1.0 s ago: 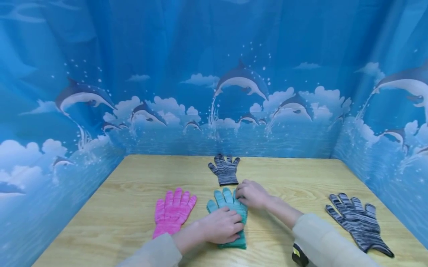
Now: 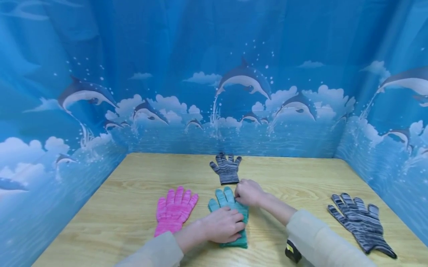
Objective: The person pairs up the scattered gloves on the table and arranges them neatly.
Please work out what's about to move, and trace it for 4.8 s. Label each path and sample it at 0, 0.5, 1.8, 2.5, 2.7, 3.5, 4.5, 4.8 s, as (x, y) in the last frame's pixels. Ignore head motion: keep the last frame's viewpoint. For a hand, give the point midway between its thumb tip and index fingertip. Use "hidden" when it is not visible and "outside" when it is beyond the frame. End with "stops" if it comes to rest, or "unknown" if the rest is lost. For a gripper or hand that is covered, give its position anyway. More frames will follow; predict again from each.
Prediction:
right hand: (239, 200) (239, 198) (237, 196) (239, 196) (237, 195) (238, 197) (236, 191) (228, 190)

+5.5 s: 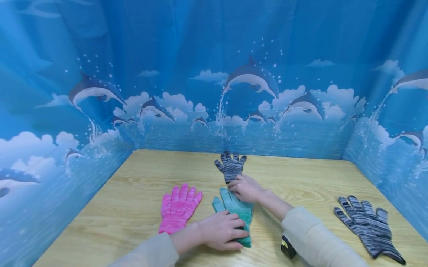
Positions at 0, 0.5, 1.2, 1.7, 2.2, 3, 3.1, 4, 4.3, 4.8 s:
right hand: (229, 192) (233, 190) (222, 191) (220, 192) (222, 193) (226, 186) (226, 187) (222, 191) (220, 189) (218, 191)

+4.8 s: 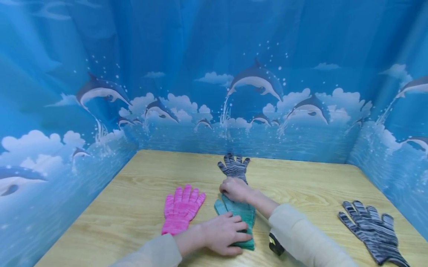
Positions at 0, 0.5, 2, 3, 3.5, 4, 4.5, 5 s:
left hand: (248, 246) (247, 247) (245, 244) (223, 217) (221, 217) (229, 229) (231, 229) (239, 234)
right hand: (221, 193) (226, 198) (229, 203) (235, 218) (235, 219) (241, 217) (241, 217) (250, 202)

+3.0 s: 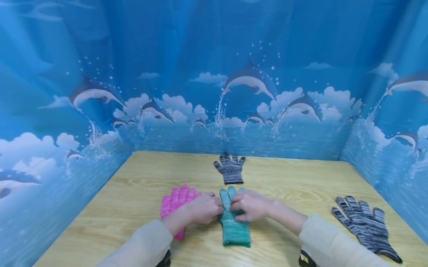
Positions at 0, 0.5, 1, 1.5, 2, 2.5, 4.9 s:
left hand: (219, 216) (217, 216) (226, 227) (228, 227) (236, 232) stops
right hand: (231, 217) (231, 218) (237, 215) (237, 215) (246, 200) (270, 190) (363, 217)

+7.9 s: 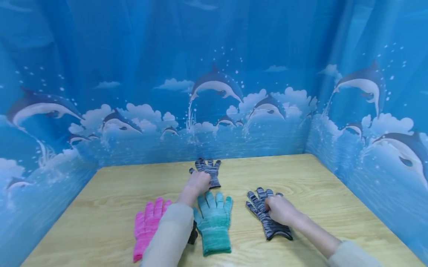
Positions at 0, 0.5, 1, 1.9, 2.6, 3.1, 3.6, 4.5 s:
black and gray striped glove: (208, 173) (209, 174) (208, 175) (230, 166) (257, 182) (272, 197) (269, 203) (269, 205)
left hand: (208, 186) (208, 185) (205, 182) (227, 164) (250, 181) (263, 200) (269, 215) (272, 228)
right hand: (270, 212) (270, 213) (269, 212) (264, 211) (279, 203) (283, 194) (284, 201) (284, 206)

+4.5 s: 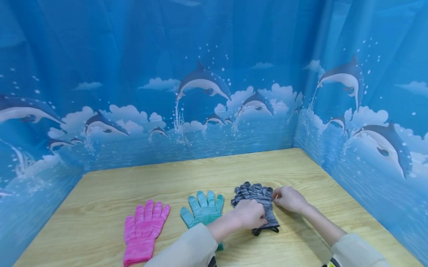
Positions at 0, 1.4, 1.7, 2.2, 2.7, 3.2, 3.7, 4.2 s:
left hand: (262, 224) (254, 231) (254, 229) (253, 224) (253, 234) (251, 229) (236, 200) (237, 194)
right hand: (273, 202) (270, 227) (271, 223) (270, 219) (275, 229) (270, 228) (261, 232) (261, 233)

